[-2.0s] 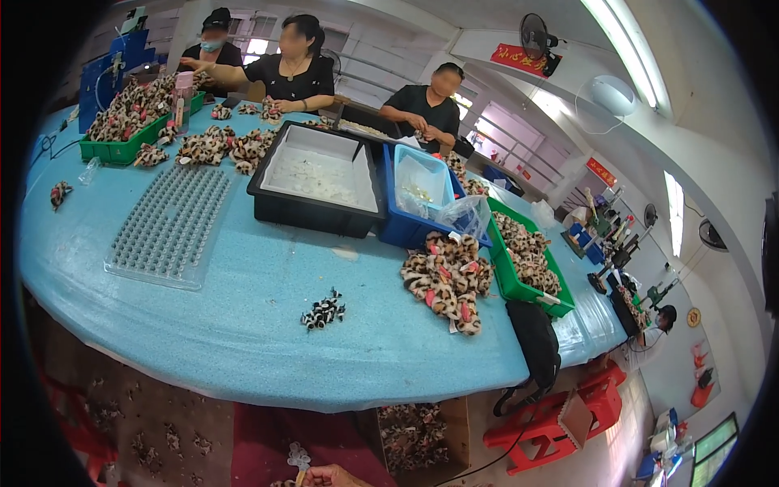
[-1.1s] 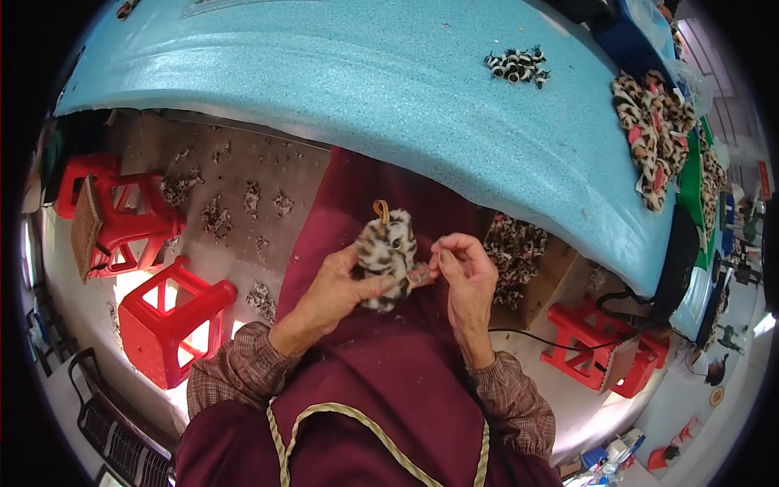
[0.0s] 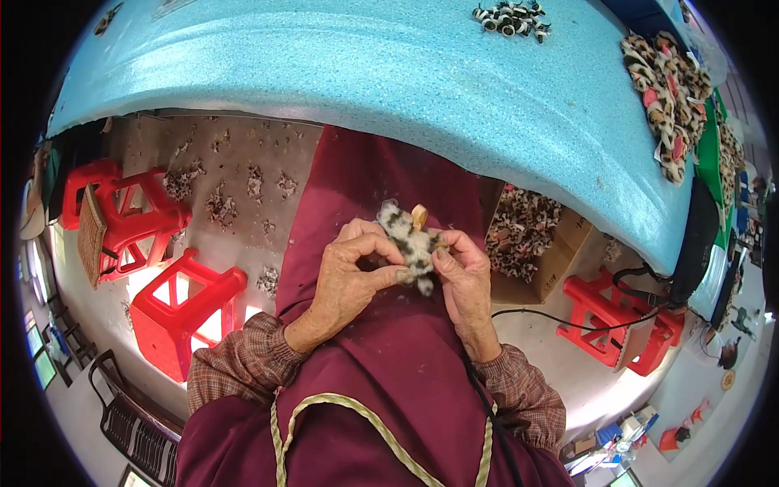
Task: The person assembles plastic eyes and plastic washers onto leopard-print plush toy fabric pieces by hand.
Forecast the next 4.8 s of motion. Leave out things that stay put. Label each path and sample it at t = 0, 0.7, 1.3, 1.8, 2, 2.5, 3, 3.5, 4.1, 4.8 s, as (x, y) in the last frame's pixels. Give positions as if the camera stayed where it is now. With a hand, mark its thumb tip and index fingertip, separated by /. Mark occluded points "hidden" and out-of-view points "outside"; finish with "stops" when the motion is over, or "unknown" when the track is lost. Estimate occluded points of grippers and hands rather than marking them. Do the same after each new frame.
leopard-print plush toy piece with yellow loop: (409, 246) (410, 248) (391, 279) (392, 278) (397, 276) (404, 267) (408, 256) (412, 271) (423, 252) (419, 255)
left hand: (401, 271)/(394, 258) (413, 281)/(396, 248) (386, 268)/(401, 255) (383, 263)/(400, 253) (399, 268)/(403, 246) (390, 275)/(401, 257) (414, 258)/(426, 243) (412, 276)/(427, 241) (430, 248)/(443, 227) (433, 263)/(438, 230)
right hand: (436, 245)/(434, 238) (434, 252)/(432, 243) (423, 249)/(416, 239) (421, 253)/(418, 248) (424, 255)/(423, 252) (412, 270)/(412, 269) (414, 252)/(422, 236) (428, 239)/(431, 225) (461, 212)/(450, 222) (462, 215)/(455, 227)

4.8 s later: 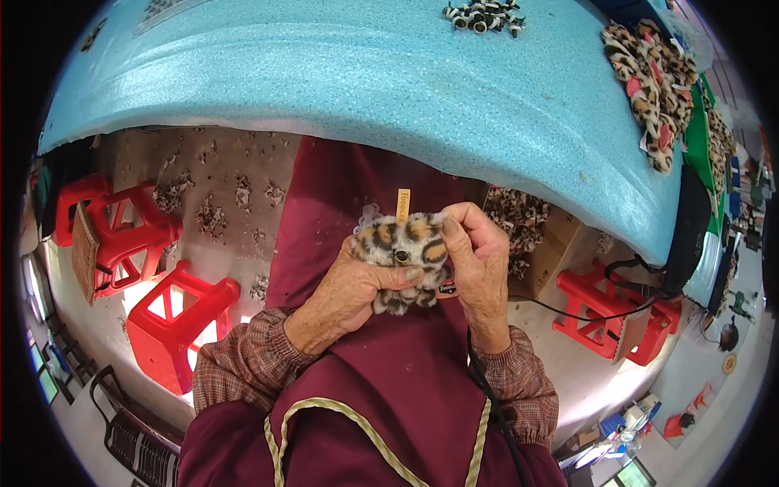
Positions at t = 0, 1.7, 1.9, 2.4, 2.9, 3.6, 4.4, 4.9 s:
leopard-print plush toy piece with yellow loop: (403, 258) (353, 231) (363, 216) (373, 229) (373, 230) (388, 272) (384, 267) (359, 303)
plastic safety eye: hidden (525, 57) (547, 117) (410, 237) (408, 238) (423, 255) hidden hidden
left hand: (417, 266)/(421, 232) (357, 233)/(351, 196) (366, 213)/(366, 189) (383, 231)/(383, 208) (400, 252)/(388, 216) (400, 292)/(394, 254) (395, 276)/(388, 257) (359, 288)/(356, 268)
right hand: (443, 216)/(438, 229) (532, 65)/(527, 51) (546, 129)/(547, 107) (412, 240)/(412, 224) (409, 244)/(409, 230) (430, 252)/(422, 242) (397, 251)/(396, 249) (385, 287)/(390, 286)

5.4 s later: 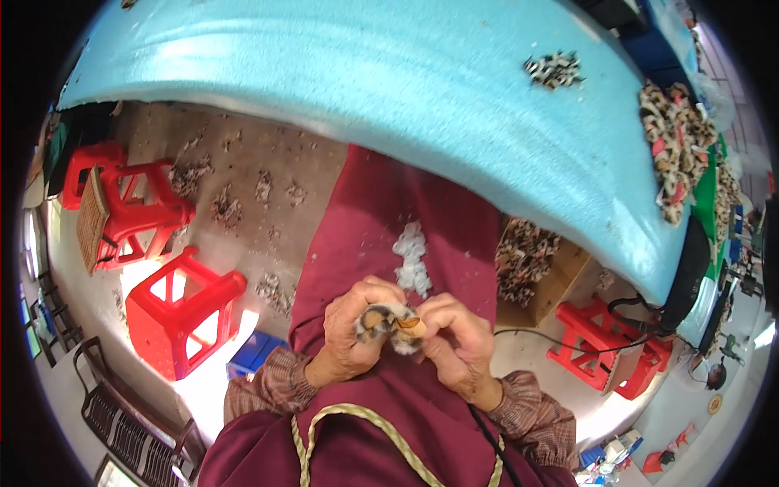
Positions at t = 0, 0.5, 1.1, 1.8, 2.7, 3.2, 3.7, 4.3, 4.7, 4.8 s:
leopard-print plush toy piece with yellow loop: (392, 325) (404, 349) (380, 350) (381, 343) (392, 325) (391, 319) (398, 316) (383, 337) (381, 346) (383, 348)
translucent plastic washer: hidden hidden (414, 277) (391, 312) hidden hidden hidden hidden hidden hidden
left hand: (390, 320)/(390, 307) (403, 347)/(413, 331) (390, 360)/(394, 340) (386, 328)/(391, 320) (389, 322)/(391, 302) (388, 316)/(394, 298) (399, 317)/(399, 296) (387, 332)/(388, 314) (389, 344)/(390, 325) (389, 350)/(392, 331)
right hand: (416, 334)/(426, 332) (433, 241)/(428, 231) (418, 274)/(413, 263) (402, 312)/(395, 306) (434, 239)/(427, 229) (427, 228)/(420, 221) (423, 230)/(416, 223) (395, 296)/(395, 270) (401, 302)/(395, 284) (409, 299)/(400, 286)

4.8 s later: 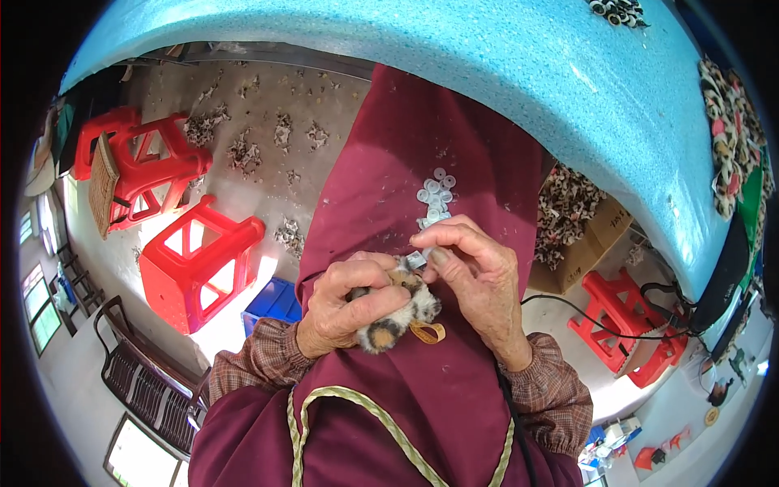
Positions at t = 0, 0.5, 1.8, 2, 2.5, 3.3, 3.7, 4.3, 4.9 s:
leopard-print plush toy piece with yellow loop: (394, 313) (397, 319) (419, 252) (416, 235) (409, 237) (414, 249) (423, 247) (403, 279) (399, 291)
left hand: (402, 315)/(406, 295) (408, 317)/(405, 293) (425, 259)/(433, 243) (429, 231)/(430, 226) (423, 245)/(422, 224) (427, 255)/(422, 238) (429, 244)/(436, 230) (413, 257)/(422, 238) (425, 293)/(426, 284)
right hand: (429, 256)/(419, 241) (430, 298)/(426, 288) (448, 254)/(451, 249) (444, 243)/(447, 235) (441, 251)/(443, 245) (442, 246)/(438, 235) (448, 244)/(446, 235) (455, 260)/(457, 261) (458, 231)/(454, 211)

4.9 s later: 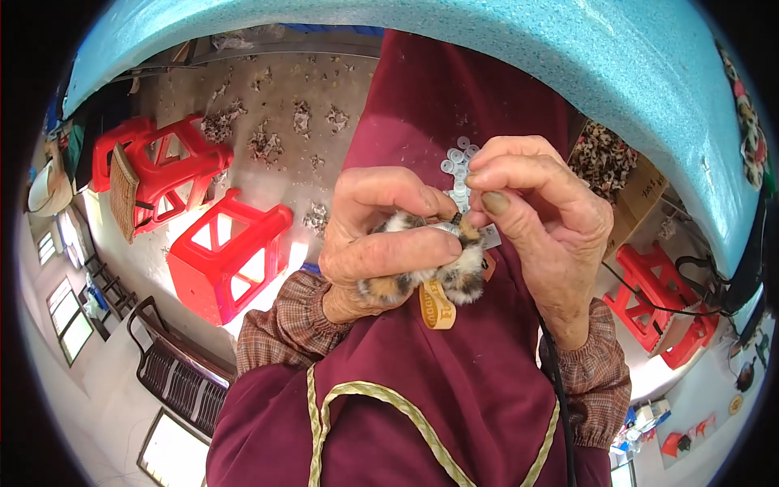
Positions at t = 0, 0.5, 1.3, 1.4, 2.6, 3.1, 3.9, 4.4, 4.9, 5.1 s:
leopard-print plush toy piece with yellow loop: (426, 262) (437, 237) (443, 228) (444, 228) (449, 179) (420, 163) (425, 167) (442, 201) (454, 227) (462, 228)
plastic safety eye: hidden hidden hidden hidden hidden hidden hidden (465, 186) (474, 216) (488, 199)
left hand: (455, 263)/(454, 252) (459, 236)/(467, 219) (453, 217)/(464, 203) (452, 217)/(462, 203) (449, 159)/(446, 140) (415, 143)/(419, 134) (431, 147)/(435, 134) (419, 167)/(441, 160) (432, 189)/(459, 188) (428, 230)/(457, 202)
right hand: (487, 192)/(480, 171) (479, 190)/(467, 163) (475, 185)/(469, 156) (474, 185)/(469, 158) (460, 150)/(464, 127) (421, 154)/(431, 132) (451, 147)/(456, 129) (460, 168)/(463, 150) (461, 178)/(467, 163) (454, 186)/(460, 168)

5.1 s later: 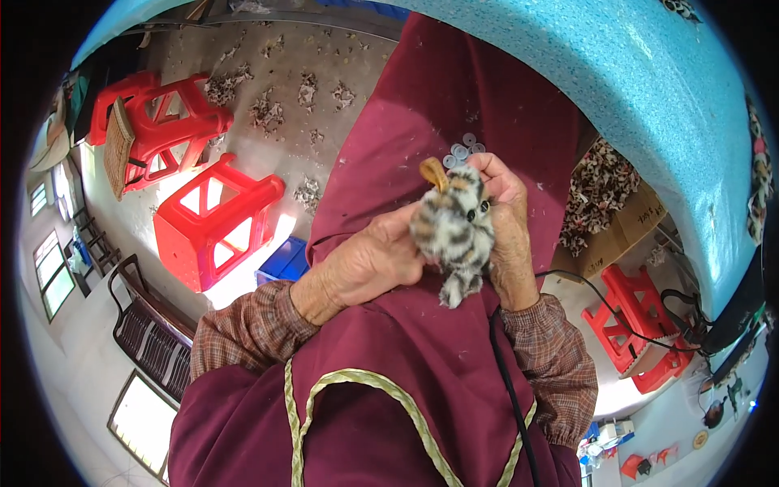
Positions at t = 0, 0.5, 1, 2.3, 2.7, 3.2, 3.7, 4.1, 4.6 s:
leopard-print plush toy piece with yellow loop: (454, 233) (421, 224) (434, 233) (422, 220) (428, 206) (413, 210) (436, 198) (439, 210) (433, 210)
plastic safety eye: (484, 207) (463, 220) (477, 225) (455, 213) (458, 201) (444, 201) (475, 191) hidden hidden
plastic safety eye: hidden hidden hidden hidden hidden (649, 25) (521, 204) (463, 211) (458, 211)
left hand: (419, 232)/(453, 205) (400, 179)/(435, 183) (417, 198)/(450, 203) (405, 201)/(436, 195) (406, 184)/(431, 176) (393, 186)/(419, 177) (415, 165)/(449, 165) (422, 175)/(453, 179) (431, 183)/(453, 173)
right hand: (452, 187)/(461, 170) (446, 185)/(438, 173) (459, 188)/(449, 184) (490, 221)/(486, 209) (674, 47)/(677, 39) (652, 31)/(655, 19) (532, 209)/(529, 184) (465, 216)/(465, 197) (461, 216)/(460, 199)

